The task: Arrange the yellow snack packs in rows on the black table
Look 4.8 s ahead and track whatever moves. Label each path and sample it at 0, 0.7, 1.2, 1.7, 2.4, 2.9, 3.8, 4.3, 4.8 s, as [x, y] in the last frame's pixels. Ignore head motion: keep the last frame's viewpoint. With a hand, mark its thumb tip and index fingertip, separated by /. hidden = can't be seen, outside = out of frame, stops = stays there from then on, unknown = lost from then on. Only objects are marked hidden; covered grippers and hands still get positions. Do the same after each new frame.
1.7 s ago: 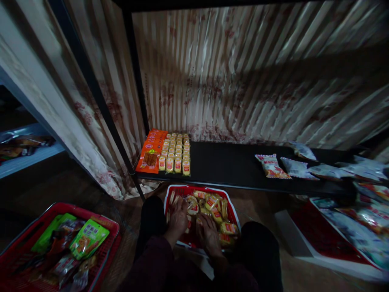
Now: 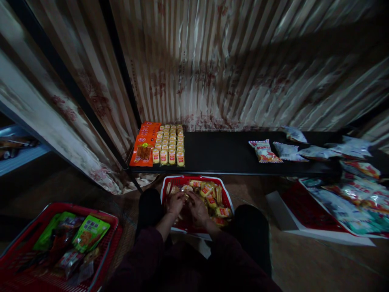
left hand: [184, 197]/[185, 194] [185, 193]/[186, 191] [182, 196]/[180, 194] [185, 204]/[183, 202] [184, 202]/[182, 196] [184, 203]/[183, 194] [182, 201]/[183, 194] [183, 201]/[184, 193] [186, 201]/[186, 192]
right hand: [191, 202]/[185, 192] [190, 195]/[188, 190] [194, 194]/[192, 191] unknown

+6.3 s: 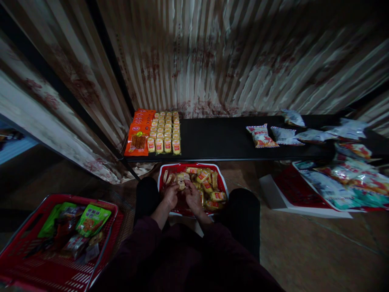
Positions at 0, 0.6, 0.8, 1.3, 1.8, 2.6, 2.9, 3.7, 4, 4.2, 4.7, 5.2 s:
yellow snack pack with red label: [182, 182] [180, 182] [180, 182] [182, 181] [184, 181] [186, 179] [187, 179] [194, 164] [194, 157] [194, 152] [193, 142] [192, 134]
left hand: [180, 186]/[178, 183] [180, 187]/[179, 184] [180, 187]/[178, 184] [182, 186]/[180, 183] [184, 187]/[182, 179] [188, 189]/[185, 180] [190, 188]/[187, 178] [190, 173]/[191, 164] [189, 165]/[191, 156] [188, 161]/[190, 152] [189, 148]/[191, 144] [190, 140]/[191, 136]
right hand: [187, 189]/[184, 181] [187, 190]/[182, 183] [185, 190]/[181, 184] [186, 189]/[184, 183] [188, 189]/[187, 182] [190, 185]/[189, 182] [193, 184]/[191, 181] [196, 170]/[196, 165] [196, 162]/[196, 158] [195, 157]/[196, 152] [195, 148]/[194, 145] [194, 139]/[193, 138]

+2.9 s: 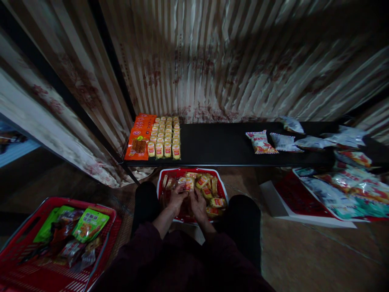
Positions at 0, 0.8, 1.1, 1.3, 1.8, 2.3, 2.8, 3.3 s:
yellow snack pack with red label: [186, 185] [193, 169] [194, 162] [193, 157] [192, 146] [192, 138] [191, 132] [189, 127]
left hand: [189, 194]/[186, 184] [189, 178]/[191, 169] [188, 170]/[190, 162] [188, 166]/[190, 158] [189, 153]/[190, 149] [190, 145]/[191, 141] [192, 139]/[193, 137] [192, 133]/[192, 131]
right hand: [192, 190]/[190, 186] [196, 176]/[196, 170] [196, 168]/[196, 163] [195, 163]/[196, 158] [195, 153]/[194, 150] [194, 144]/[192, 143] [193, 140]/[192, 137] [191, 134]/[190, 132]

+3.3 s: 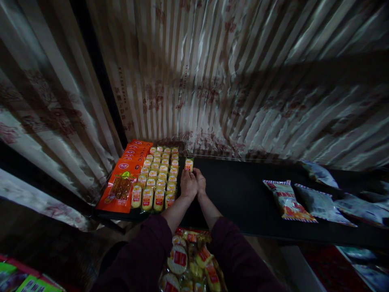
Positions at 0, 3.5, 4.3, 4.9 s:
yellow snack pack with red label: [189, 165] [181, 155] stops
left hand: [191, 174]/[192, 170] [193, 172]/[195, 169] [192, 192]/[193, 189] [187, 211]/[190, 207]
right hand: [190, 174]/[190, 171] [191, 173]/[187, 167] [190, 190]/[184, 187] [186, 210]/[180, 201]

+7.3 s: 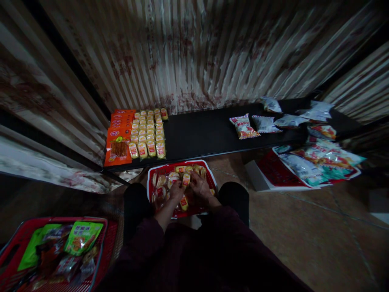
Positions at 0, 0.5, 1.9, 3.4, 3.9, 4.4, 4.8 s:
yellow snack pack with red label: [186, 180] [184, 177] [181, 174] [180, 179] stops
left hand: [184, 187]/[186, 184] [181, 184]/[181, 178] [182, 182]/[179, 175] unknown
right hand: [193, 183]/[190, 171] [189, 180]/[189, 169] [185, 178]/[184, 172] [185, 180]/[182, 176] [185, 180]/[182, 176] [186, 182]/[185, 177] [188, 182]/[186, 180]

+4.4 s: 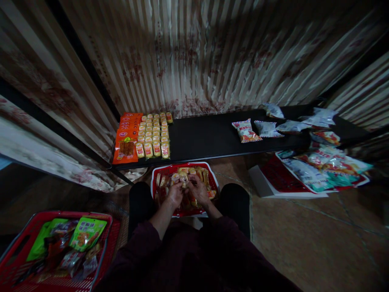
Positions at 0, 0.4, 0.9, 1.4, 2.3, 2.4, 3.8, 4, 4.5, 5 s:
yellow snack pack with red label: [184, 178] [184, 179] [186, 178] [187, 176] [188, 176] [189, 176] [185, 151] [184, 150] [182, 147] [181, 143]
left hand: [184, 183]/[182, 179] [184, 184]/[182, 179] [187, 184]/[183, 177] [187, 184]/[184, 177] [188, 183]/[185, 179] [188, 183]/[185, 179] [184, 158]/[183, 155] [183, 157]/[182, 154] [179, 155]/[181, 150] [180, 150]/[181, 145]
right hand: [189, 181]/[188, 177] [190, 182]/[189, 180] [190, 181]/[187, 179] [188, 181]/[187, 178] [192, 180]/[189, 176] [192, 180]/[190, 175] [189, 155]/[187, 151] [188, 154]/[186, 150] [186, 150]/[185, 147] [184, 146]/[183, 143]

